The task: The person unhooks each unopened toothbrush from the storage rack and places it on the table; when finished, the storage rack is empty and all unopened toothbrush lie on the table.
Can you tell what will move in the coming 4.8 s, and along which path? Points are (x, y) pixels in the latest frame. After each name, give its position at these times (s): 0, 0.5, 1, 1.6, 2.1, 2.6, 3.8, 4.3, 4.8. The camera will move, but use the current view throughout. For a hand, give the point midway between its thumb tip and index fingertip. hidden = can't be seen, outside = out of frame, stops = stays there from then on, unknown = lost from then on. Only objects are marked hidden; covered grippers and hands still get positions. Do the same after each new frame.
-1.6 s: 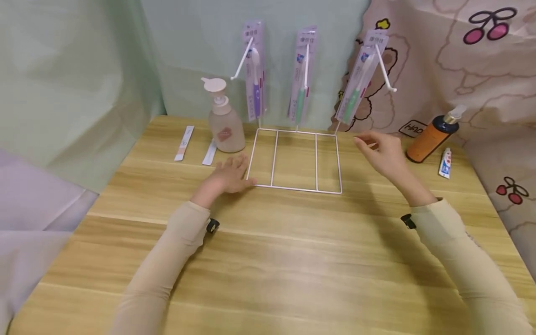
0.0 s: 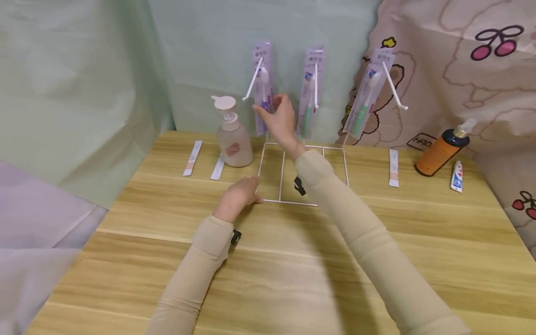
packaged purple toothbrush: (263, 89) (261, 91) (269, 96) (275, 107) (278, 122) (269, 144) (287, 252) (278, 262) (267, 261)
right hand: (255, 102) (253, 103) (263, 117) (281, 141) (293, 158) (281, 185) (285, 282) (273, 288) (261, 294)

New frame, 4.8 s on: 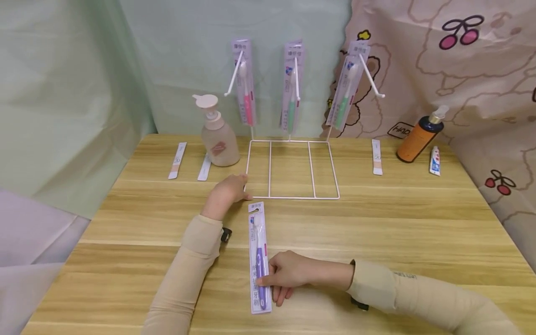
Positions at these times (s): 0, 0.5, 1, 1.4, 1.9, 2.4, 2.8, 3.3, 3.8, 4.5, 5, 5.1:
packaged pink toothbrush: (245, 83) (245, 83) (245, 83) (245, 83) (245, 83) (245, 83) (245, 83) (245, 83) (248, 87) (251, 97) (252, 109) (251, 114)
right hand: (254, 288) (250, 291) (255, 280) (258, 236) (261, 183) (249, 141) (242, 119) (239, 110) (244, 119) (256, 132) (255, 145) (255, 149)

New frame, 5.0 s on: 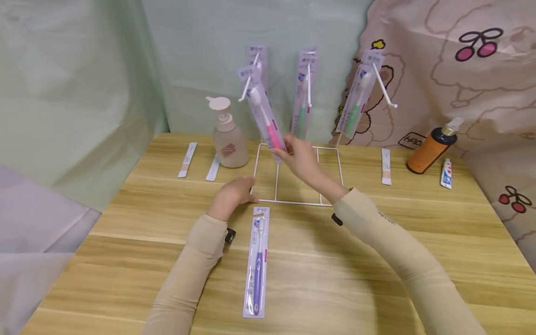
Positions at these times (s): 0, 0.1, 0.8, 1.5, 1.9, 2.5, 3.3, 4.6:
packaged pink toothbrush: (264, 113) (263, 118) (255, 140) (245, 157) (271, 196) (300, 236) (293, 259) (286, 261)
right hand: (265, 148) (264, 152) (255, 180) (243, 197) (264, 227) (290, 255) (285, 276) (284, 254)

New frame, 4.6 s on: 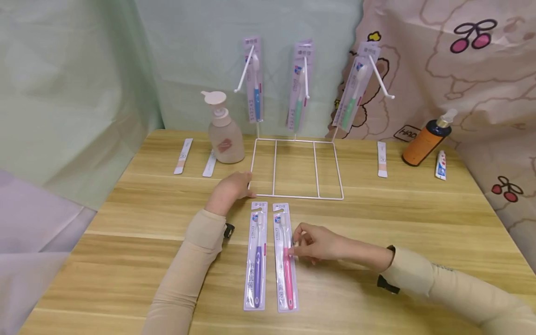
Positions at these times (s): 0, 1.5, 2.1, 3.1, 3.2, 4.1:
packaged blue toothbrush: (255, 81) (255, 81) (254, 83) (262, 91) (261, 94) (254, 125)
right hand: (282, 249) (251, 123) (246, 111) (262, 128) (264, 132) (260, 162)

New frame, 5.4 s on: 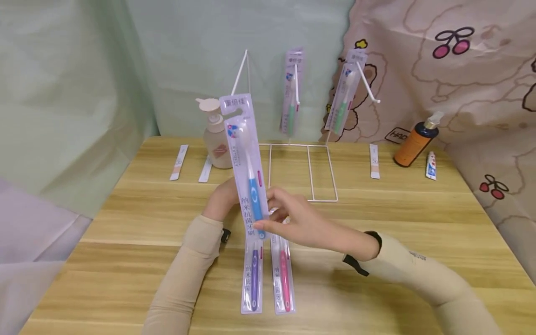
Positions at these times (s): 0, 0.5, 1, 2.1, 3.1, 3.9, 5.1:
packaged blue toothbrush: (247, 168) (302, 227) (327, 258) (306, 256) (304, 258) stops
right hand: (248, 218) (298, 265) (324, 287) (302, 283) (305, 285) (295, 188) (280, 115)

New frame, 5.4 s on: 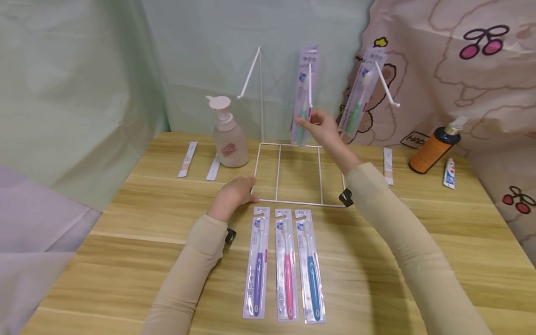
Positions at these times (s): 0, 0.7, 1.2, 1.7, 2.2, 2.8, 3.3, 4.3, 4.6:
packaged green toothbrush: (305, 99) (305, 106) (306, 113) (306, 127) (305, 140) (305, 148) (305, 149) (314, 203) (331, 231)
right hand: (291, 118) (291, 126) (292, 133) (291, 145) (290, 160) (290, 170) (290, 172) (307, 227) (322, 248)

